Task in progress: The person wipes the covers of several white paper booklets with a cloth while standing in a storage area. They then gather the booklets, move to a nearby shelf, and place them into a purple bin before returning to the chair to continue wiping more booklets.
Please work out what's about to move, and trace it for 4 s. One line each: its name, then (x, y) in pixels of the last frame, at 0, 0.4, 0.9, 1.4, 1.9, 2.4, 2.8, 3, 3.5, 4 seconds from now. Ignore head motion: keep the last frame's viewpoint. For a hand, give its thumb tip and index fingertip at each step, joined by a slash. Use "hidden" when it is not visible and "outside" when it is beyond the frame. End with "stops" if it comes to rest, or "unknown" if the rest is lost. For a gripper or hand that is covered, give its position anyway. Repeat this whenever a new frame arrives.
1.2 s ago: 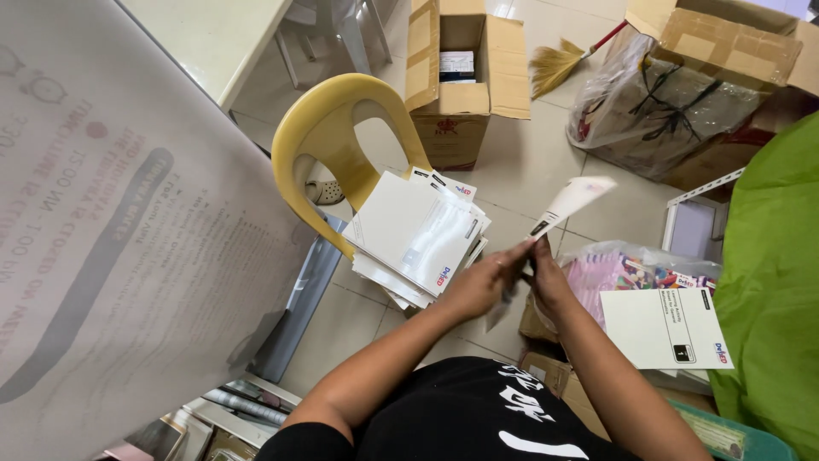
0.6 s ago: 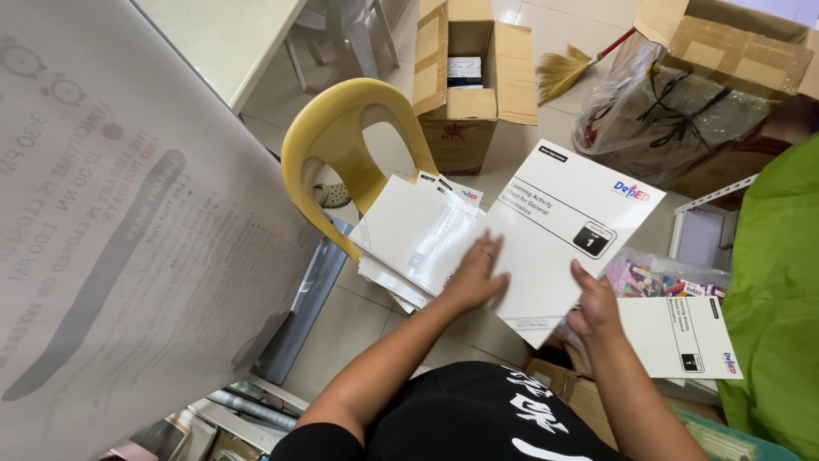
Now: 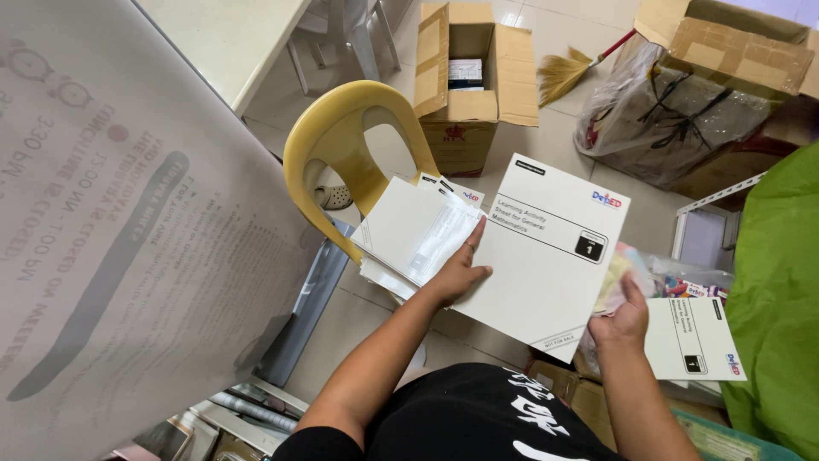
white paper booklet: (540, 256) (544, 239) (525, 243) (530, 243) (543, 263) (546, 249) (525, 231) (554, 266) (541, 248) (542, 263)
blue and pink cloth: (614, 279) (531, 261) (507, 264) (517, 242) (576, 213) (531, 231) (519, 268) (548, 231) (529, 243) (532, 255)
left hand: (489, 272)/(484, 217) (492, 267)/(491, 219) (480, 257)/(480, 224) (486, 254)/(488, 222) (492, 260)/(500, 229) (492, 254)/(496, 225) (482, 246)/(484, 217) (499, 260)/(505, 230) (489, 251)/(493, 221) (498, 263)/(504, 233)
right hand: (620, 274)/(606, 260) (531, 279)/(527, 247) (493, 281)/(493, 243) (497, 265)/(516, 221) (538, 228)/(567, 189) (503, 251)/(517, 207) (492, 279)/(505, 238) (516, 251)/(535, 206) (499, 264)/(511, 222) (503, 268)/(525, 226)

